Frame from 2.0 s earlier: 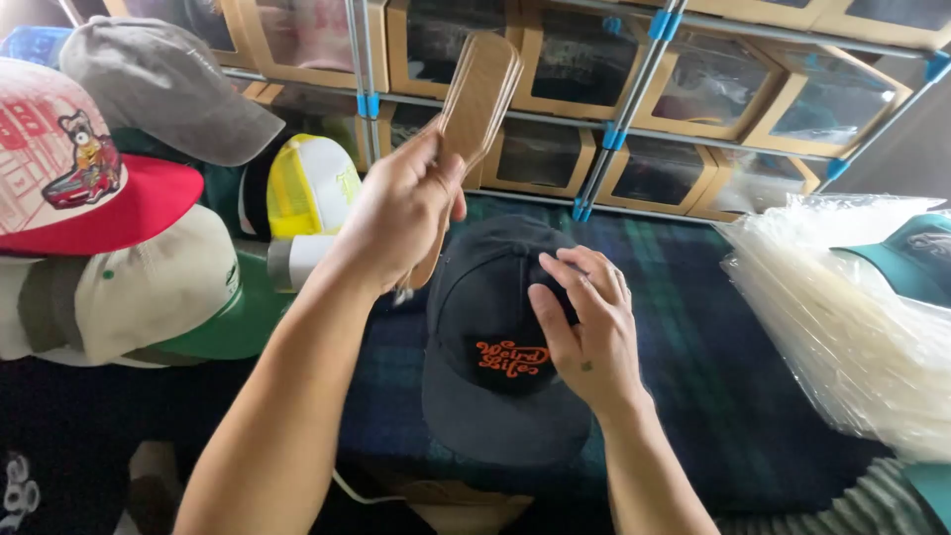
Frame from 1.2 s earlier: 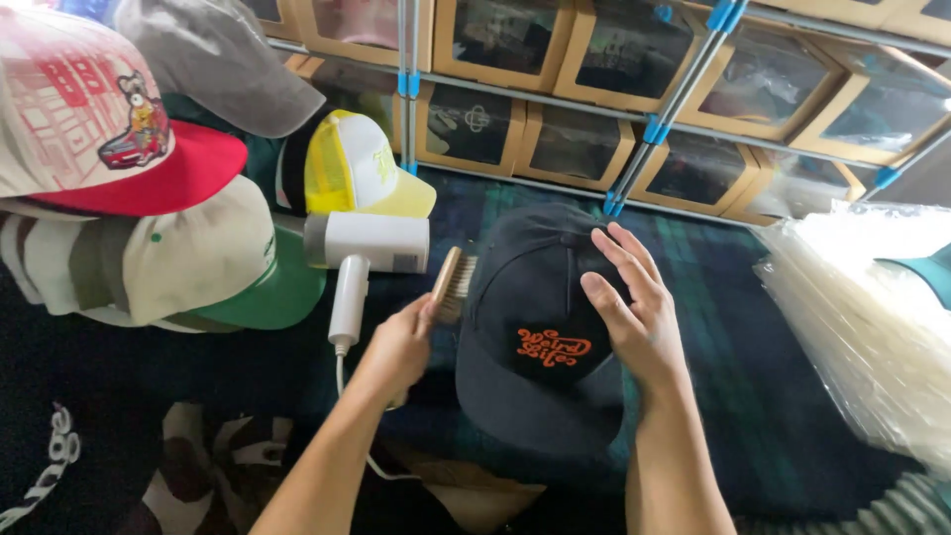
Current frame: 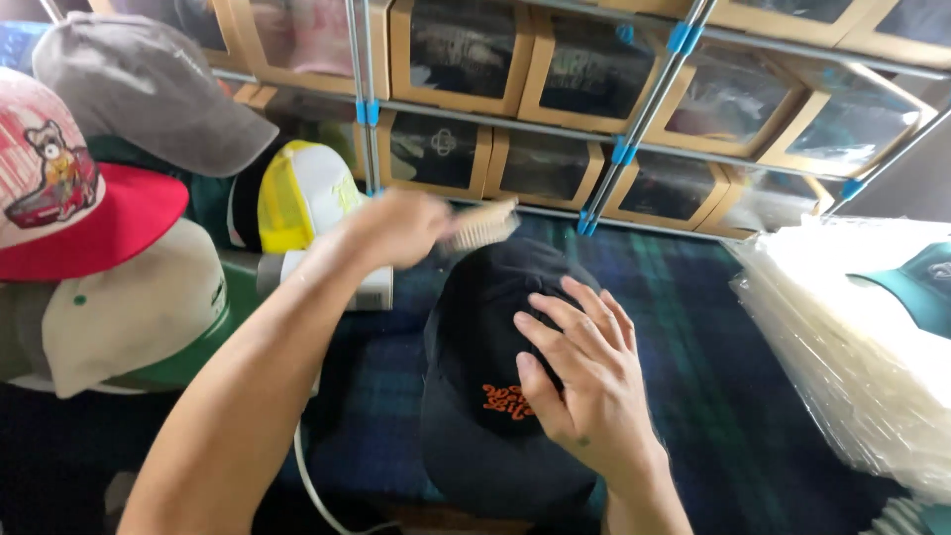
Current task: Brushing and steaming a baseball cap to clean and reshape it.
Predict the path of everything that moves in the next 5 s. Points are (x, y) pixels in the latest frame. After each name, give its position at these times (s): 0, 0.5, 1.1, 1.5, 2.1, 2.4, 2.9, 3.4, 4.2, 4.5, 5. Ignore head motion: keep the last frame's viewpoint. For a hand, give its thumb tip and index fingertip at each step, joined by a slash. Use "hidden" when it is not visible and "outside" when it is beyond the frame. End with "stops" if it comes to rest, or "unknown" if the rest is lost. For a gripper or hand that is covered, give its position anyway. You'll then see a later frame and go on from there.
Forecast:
wooden bristle brush: (468, 229) (491, 233) (502, 240) (478, 252) (446, 268) (478, 237) (410, 334) (438, 298) (481, 304) (570, 274) (574, 243)
black cap with orange lettering: (505, 372) (508, 356) (502, 366) (505, 370) (511, 376) (509, 381) (512, 379) (506, 385) (551, 350) (519, 388) (522, 382)
left hand: (452, 220)/(432, 244) (487, 228)/(448, 247) (481, 238)/(471, 248) (509, 248)/(464, 264) (413, 251)/(415, 281) (455, 245)/(448, 262) (397, 375)/(397, 364) (410, 335)/(415, 300) (541, 382)/(511, 395) (476, 297)/(456, 259) (505, 297)/(492, 254)
right hand: (525, 356)/(518, 323) (502, 358)/(496, 322) (499, 356)/(498, 319) (502, 359)/(501, 320) (527, 325)/(535, 276) (530, 320)/(545, 279) (533, 311)/(544, 277) (533, 316)/(543, 280) (548, 423)/(530, 392) (625, 336)/(612, 291) (610, 263)/(598, 262)

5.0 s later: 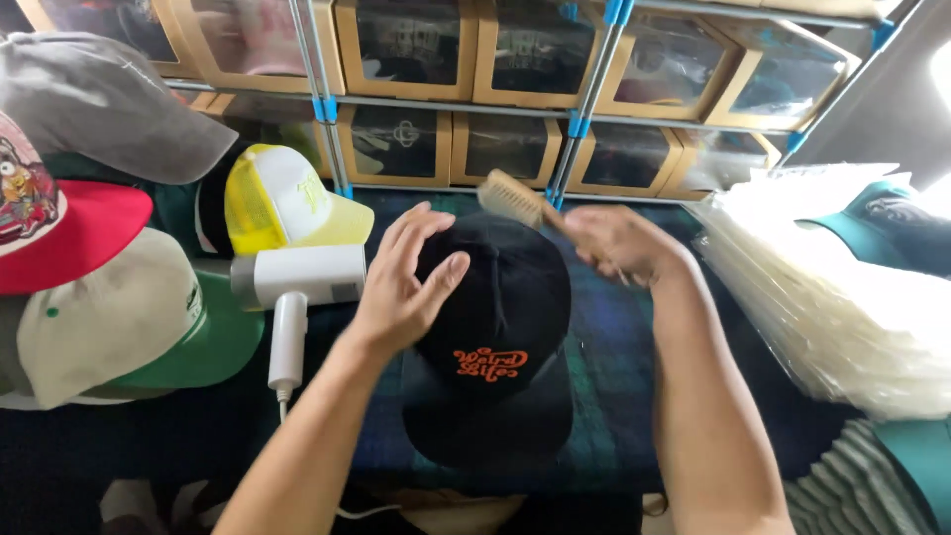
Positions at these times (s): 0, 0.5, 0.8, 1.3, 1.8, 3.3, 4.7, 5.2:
wooden bristle brush: (535, 210) (590, 228) (595, 284) (629, 354) (677, 402) (578, 288) (469, 326) (445, 268)
black cap with orange lettering: (489, 339) (489, 332) (489, 328) (491, 326) (497, 324) (495, 323) (529, 339) (495, 330)
left hand: (465, 259)/(451, 221) (465, 203)/(483, 204) (494, 216)/(501, 212) (494, 217)/(510, 204) (499, 222)/(515, 203) (491, 222)/(509, 218) (490, 357)/(458, 291) (445, 269)/(441, 265)
right hand: (570, 225)/(559, 226) (620, 249)/(612, 250) (619, 310)/(603, 308) (663, 408)/(651, 414) (711, 437)/(715, 426) (595, 338)/(592, 331) (473, 412)/(472, 387) (530, 231)/(515, 217)

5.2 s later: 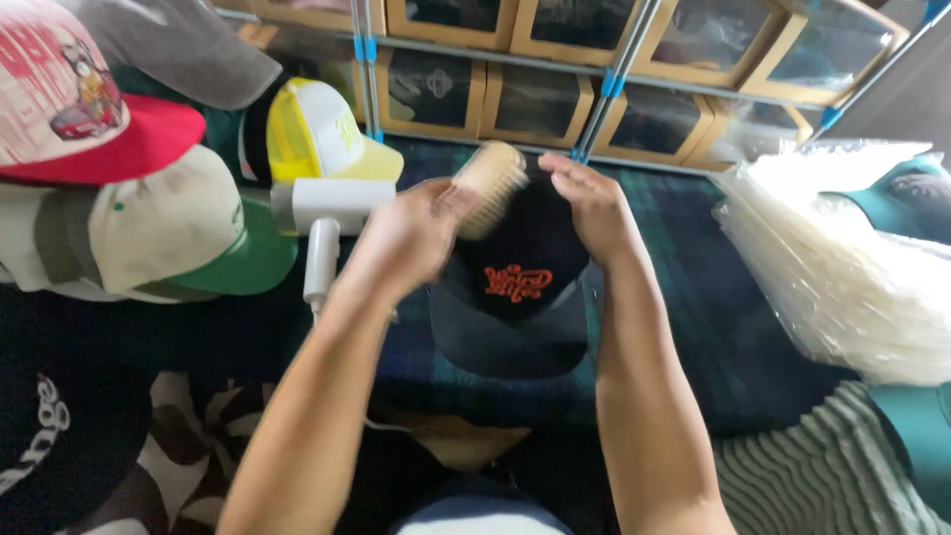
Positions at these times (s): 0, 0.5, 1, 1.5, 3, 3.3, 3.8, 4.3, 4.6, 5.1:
wooden bristle brush: (475, 198) (469, 240) (445, 283) (432, 217) (411, 204) (411, 253) (413, 230) (441, 173) (502, 151) (502, 145)
black cap with orange lettering: (514, 267) (514, 267) (505, 256) (507, 262) (506, 263) (508, 263) (505, 262) (526, 232) (526, 232) (514, 264)
left hand: (477, 195)/(471, 198) (464, 255)/(445, 237) (437, 301)/(405, 278) (414, 223)/(417, 236) (389, 214)/(391, 217) (402, 262)/(415, 257) (409, 241)/(420, 248) (456, 201)/(424, 185) (532, 203)/(485, 182) (463, 209)/(457, 190)
right hand: (555, 175)/(541, 162) (520, 161)/(522, 159) (524, 157)/(518, 155) (522, 157)/(521, 156) (538, 163)/(526, 156) (535, 158)/(523, 150) (539, 158)/(518, 150) (452, 307)/(472, 212) (518, 255)/(539, 177) (530, 149)/(521, 144)

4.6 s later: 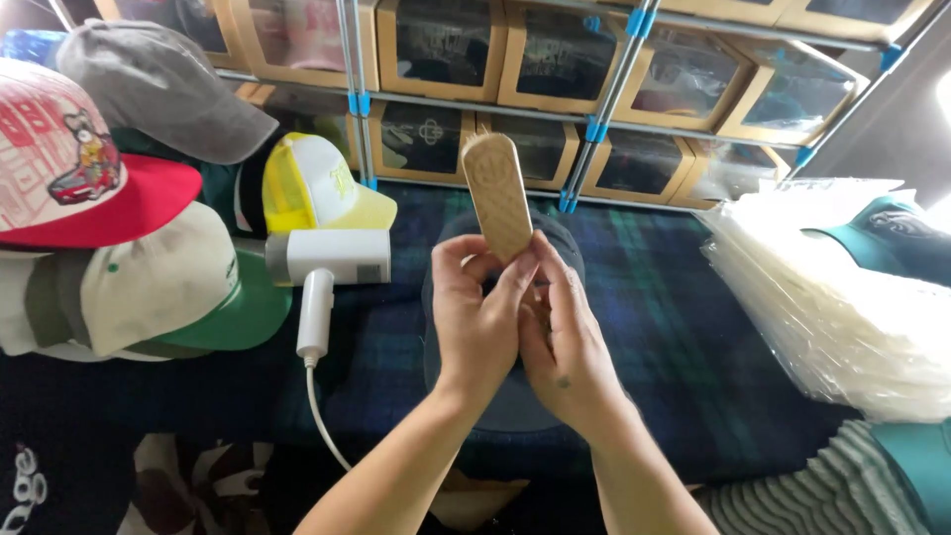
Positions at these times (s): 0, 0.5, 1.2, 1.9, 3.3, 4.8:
wooden bristle brush: (502, 211) (500, 197) (630, 285) (613, 271) (631, 342) (631, 342)
black cap with orange lettering: (505, 320) (516, 318) (504, 318) (507, 319) (508, 314) (522, 300)
left hand: (533, 261)/(487, 240) (464, 264)/(458, 245) (528, 225)/(530, 217) (529, 225)/(527, 214) (436, 244)/(445, 232) (422, 254)/(434, 244)
right hand: (521, 312)/(540, 237) (527, 202)/(518, 196) (641, 334)/(637, 301) (623, 317)/(629, 285) (592, 251)/(591, 241) (559, 270)/(553, 249)

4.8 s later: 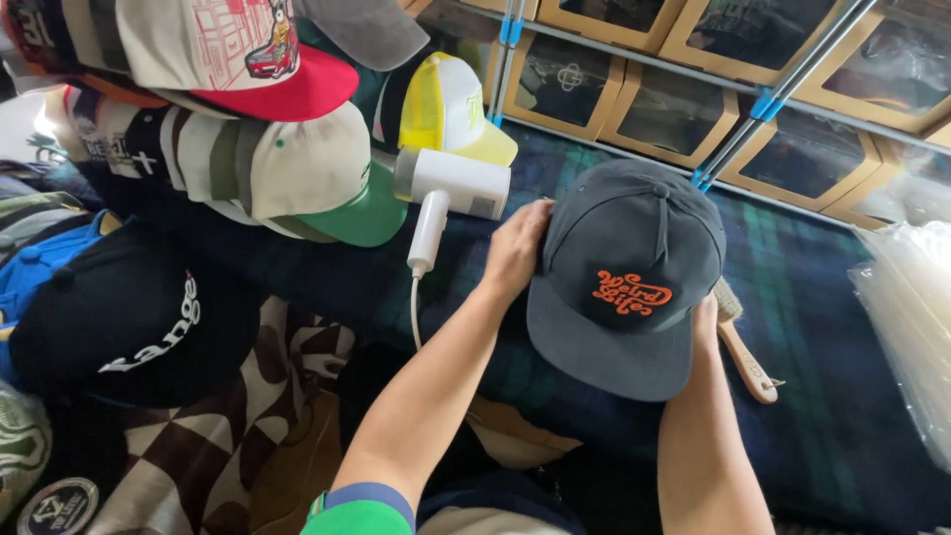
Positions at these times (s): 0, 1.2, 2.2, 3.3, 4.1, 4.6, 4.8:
black cap with orange lettering: (627, 278) (613, 289) stops
white handheld steamer: (449, 190) (554, 59) (682, 86) (744, 110) (570, 87) (735, 107) (687, 88)
left hand: (541, 206)/(553, 198) (543, 124)/(513, 86) (629, 106)/(634, 62) (689, 110)/(684, 83) (552, 117)/(517, 95) (684, 110)/(675, 75) (647, 102)/(630, 73)
right hand: (673, 257)/(670, 235) (724, 224)/(716, 207) (684, 217)/(701, 193) (681, 215)/(678, 200) (677, 214)/(688, 192) (689, 213)/(685, 196) (692, 215)/(693, 203)

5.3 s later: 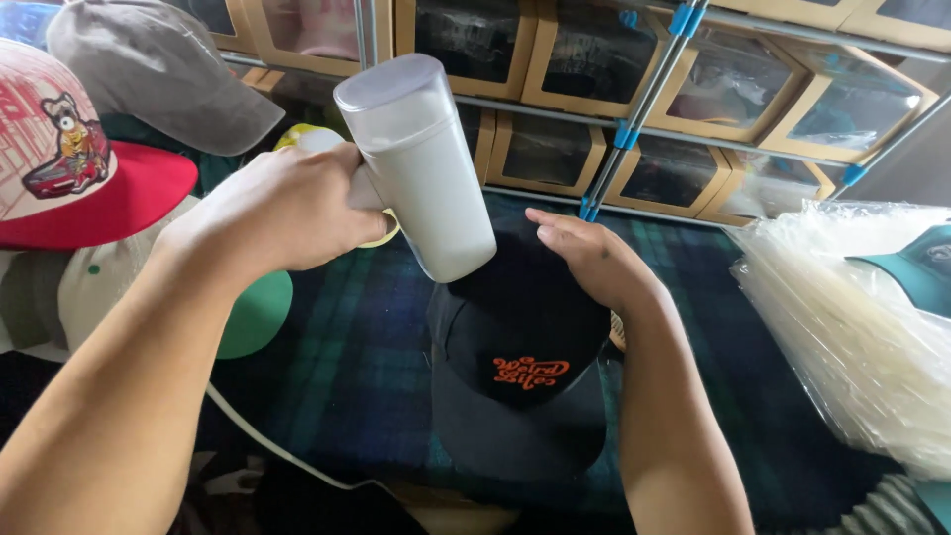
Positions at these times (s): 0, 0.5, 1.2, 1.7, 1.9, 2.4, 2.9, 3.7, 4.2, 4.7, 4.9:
white handheld steamer: (416, 172) (471, 157) (362, 255) (359, 314) (367, 276) (367, 267) (369, 246) (492, 145) (564, 141) (467, 153) (473, 155)
left hand: (382, 224)/(373, 195) (403, 184)/(392, 177) (364, 311)/(327, 308) (378, 351)/(363, 360) (383, 307)/(362, 318) (376, 295)/(362, 308) (373, 300)/(344, 300) (439, 166)/(427, 125) (508, 163)/(495, 130) (420, 184)/(395, 162) (426, 185)/(403, 184)
right hand: (545, 227)/(527, 213) (539, 223)/(525, 210) (551, 225)/(532, 211) (548, 226)/(532, 213) (549, 224)/(530, 211) (546, 227)/(530, 212) (547, 227)/(530, 218) (536, 242)/(547, 206) (520, 280)/(554, 190) (527, 276)/(573, 204) (534, 252)/(549, 226)

